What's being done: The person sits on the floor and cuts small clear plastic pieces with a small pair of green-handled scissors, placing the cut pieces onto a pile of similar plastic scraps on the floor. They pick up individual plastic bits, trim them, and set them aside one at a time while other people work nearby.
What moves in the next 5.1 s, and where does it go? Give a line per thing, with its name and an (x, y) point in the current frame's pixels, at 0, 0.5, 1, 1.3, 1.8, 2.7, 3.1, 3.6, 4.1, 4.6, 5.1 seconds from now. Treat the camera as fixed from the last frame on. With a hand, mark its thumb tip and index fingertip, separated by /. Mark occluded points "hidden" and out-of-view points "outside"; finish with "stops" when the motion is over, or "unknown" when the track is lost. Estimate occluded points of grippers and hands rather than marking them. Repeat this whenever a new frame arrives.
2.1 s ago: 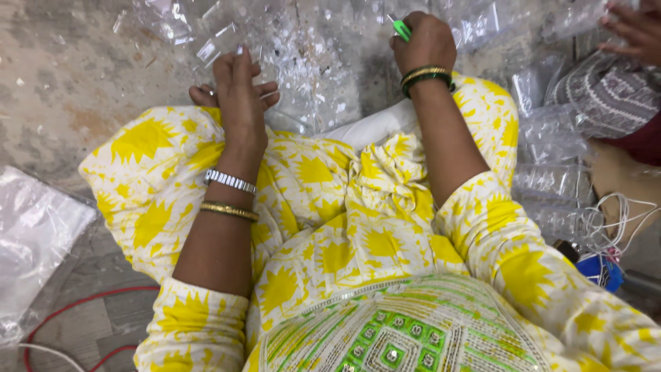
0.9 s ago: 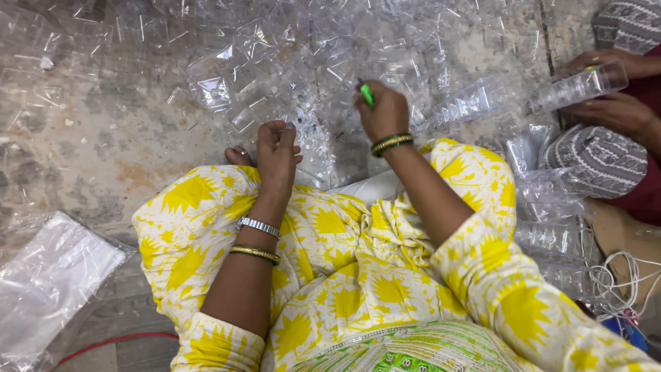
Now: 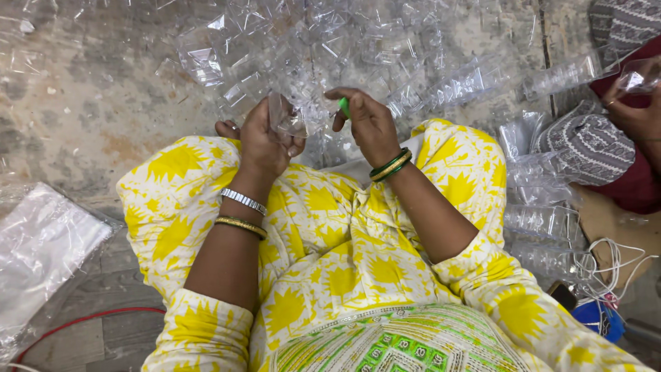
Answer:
small green-handled scissors: (344, 106) (342, 108) (318, 148) (333, 111) (339, 124) (337, 115) (328, 133) (298, 147) (356, 121) (357, 120) (342, 120)
clear plastic piece: (287, 116) (296, 124) (284, 118) (291, 121) (303, 113) (300, 128) (285, 120) (285, 124) (317, 132) (316, 131) (283, 125)
left hand: (270, 98)/(285, 111) (281, 100)/(297, 113) (265, 95)/(282, 111) (273, 100)/(290, 113) (285, 97)/(277, 103) (277, 94)/(292, 116) (261, 90)/(277, 112) (260, 94)/(273, 118) (298, 106)/(309, 112) (292, 102)/(296, 118) (268, 95)/(275, 116)
right hand: (350, 98)/(332, 97) (347, 101)/(343, 110) (327, 139)/(324, 147) (341, 103)/(334, 120) (316, 124)/(323, 119) (342, 106)/(335, 123) (334, 125)/(332, 141) (313, 136)/(306, 154) (335, 117)/(335, 112) (333, 119)/(333, 119) (343, 112)/(333, 128)

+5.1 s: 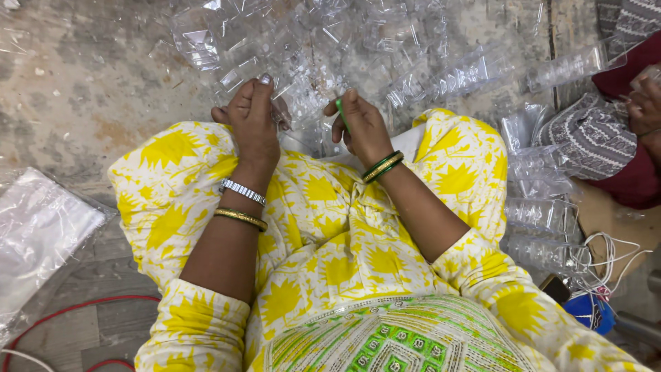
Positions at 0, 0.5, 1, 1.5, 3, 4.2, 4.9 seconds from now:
small green-handled scissors: (341, 107) (328, 113) (345, 119) (424, 80) (360, 81) (366, 90) (343, 92)
clear plastic piece: (280, 112) (285, 115) (303, 116) (412, 76) hidden hidden hidden
clear plastic piece: hidden hidden hidden hidden (311, 94) (322, 103) (288, 105)
left hand: (264, 80)/(272, 102) (268, 83)/(275, 103) (273, 85)/(277, 105) (258, 75)/(260, 76) (285, 76)/(286, 81) (281, 77)/(303, 90) (268, 73)/(279, 88)
right hand: (342, 99)/(331, 115) (332, 105)/(323, 135) (319, 118)/(321, 111) (423, 83)/(426, 77) (335, 82)/(332, 87) (336, 87)/(340, 85) (347, 91)/(334, 101)

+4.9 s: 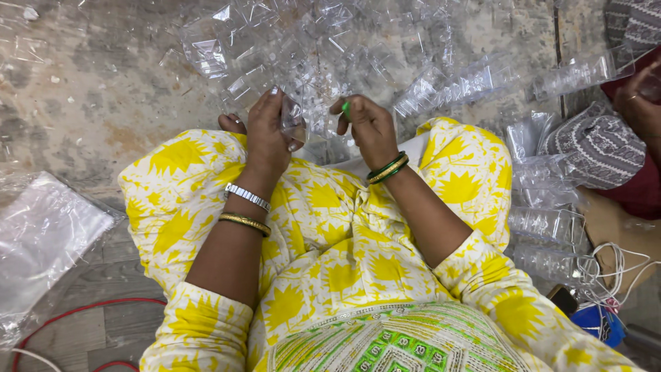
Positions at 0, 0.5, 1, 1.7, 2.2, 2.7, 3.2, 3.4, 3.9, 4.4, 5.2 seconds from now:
small green-handled scissors: (346, 107) (311, 147) (381, 101) (377, 112) (384, 115) (378, 118) (367, 118) (355, 118) (327, 146) (317, 134) (370, 122)
clear plastic piece: (292, 119) (285, 119) (331, 118) (331, 128) (340, 135) (334, 135) (318, 130) (304, 128) (285, 120) (283, 122) (327, 112)
left hand: (274, 89)/(284, 102) (264, 90)/(278, 99) (303, 114)/(310, 98) (314, 126)/(320, 116) (319, 137)/(327, 133) (308, 138)/(313, 128) (293, 96)/(312, 118) (287, 94)/(305, 116) (262, 90)/(283, 113) (256, 92)/(276, 107) (292, 102)/(286, 88)
right hand: (350, 106)/(337, 115) (321, 140)/(317, 145) (354, 100)/(356, 104) (353, 109)/(354, 111) (358, 116)/(360, 118) (354, 117)/(356, 119) (347, 113)/(346, 114) (362, 107)/(346, 121) (334, 133)/(328, 150) (324, 125)/(317, 152) (343, 128)/(344, 121)

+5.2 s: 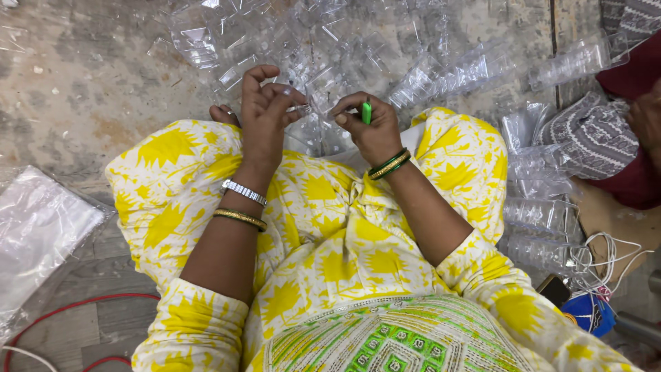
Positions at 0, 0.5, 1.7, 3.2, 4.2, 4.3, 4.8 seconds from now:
small green-handled scissors: (367, 112) (365, 123) (441, 70) (365, 80) (353, 106) (352, 104) (353, 99)
clear plastic piece: (322, 101) (325, 124) (429, 64) hidden hidden hidden hidden
clear plastic piece: hidden hidden hidden (355, 63) (302, 107) (300, 104) (290, 98)
left hand: (286, 91)/(280, 77) (311, 118)/(314, 122) (278, 92)/(277, 97) (284, 89)/(284, 98) (276, 76)/(306, 101) (270, 74)/(306, 100) (251, 70)/(282, 83)
right hand: (339, 118)/(340, 111) (338, 126)/(343, 118) (437, 72)/(438, 65) (362, 82)/(367, 68) (317, 124)/(322, 85) (312, 122)/(321, 78) (304, 118)/(323, 78)

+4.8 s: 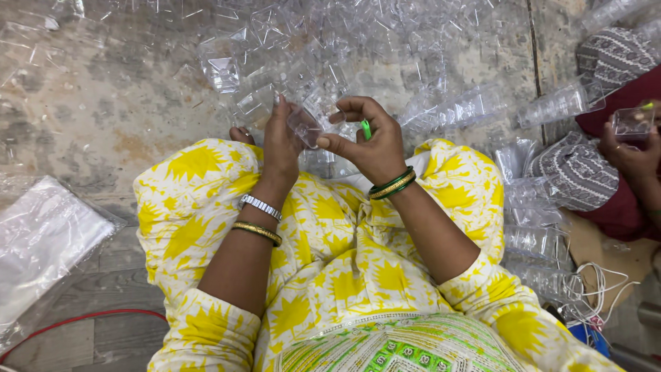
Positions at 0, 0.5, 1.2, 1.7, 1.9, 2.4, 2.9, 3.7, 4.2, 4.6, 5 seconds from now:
small green-handled scissors: (367, 128) (349, 128) (348, 137) (348, 127) (343, 145) (339, 138) (336, 147) (371, 127) (356, 137) (340, 134) (339, 133)
clear plastic piece: (308, 125) (312, 135) (300, 133) (312, 148) (308, 139) (296, 138) (295, 136) (318, 137) (295, 138) (292, 135) (291, 135)
left hand: (274, 98)/(299, 111) (294, 104)/(306, 126) (284, 103)/(298, 126) (299, 112)/(310, 133) (293, 106)/(301, 130) (272, 107)/(288, 119) (270, 109)/(284, 125) (298, 111)/(307, 121) (282, 111)/(286, 118) (280, 109)/(282, 108) (276, 112)/(282, 106)
right hand: (322, 143)/(340, 109) (356, 117)/(347, 128) (352, 134)/(351, 143) (350, 127)/(353, 134) (347, 140)/(350, 146) (342, 135)/(341, 152) (343, 138)/(333, 160) (344, 126)/(346, 128) (329, 135)/(335, 140) (345, 131)/(336, 141) (340, 131)/(333, 143)

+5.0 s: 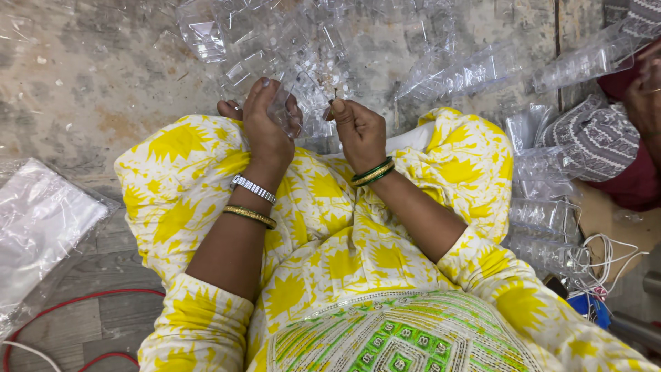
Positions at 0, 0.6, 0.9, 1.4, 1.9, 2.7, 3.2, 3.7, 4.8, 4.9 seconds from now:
small green-handled scissors: (334, 104) (298, 150) (359, 101) (355, 107) (337, 106) (336, 131) (462, 84) (337, 118) (356, 103) (358, 101)
clear plastic piece: (284, 107) (277, 106) (310, 109) (288, 113) (291, 114) (296, 110) (445, 76) hidden hidden hidden
clear plastic piece: hidden hidden hidden hidden hidden hidden (320, 126) (318, 124) (295, 109) (291, 110)
left hand: (266, 83)/(273, 76) (259, 83)/(260, 78) (278, 78)/(286, 81) (270, 81)/(274, 107) (270, 79)/(280, 100) (269, 74)/(282, 101) (271, 76)/(282, 82) (266, 80)/(273, 89) (273, 76)/(283, 96) (268, 75)/(279, 94)
right hand: (335, 103)/(328, 116) (312, 140)/(308, 148) (332, 98)/(336, 108) (326, 108)/(337, 121) (345, 104)/(341, 110) (317, 124)/(321, 106) (459, 79)/(454, 66) (336, 128)/(336, 109) (371, 81)/(356, 88) (365, 89)/(349, 99)

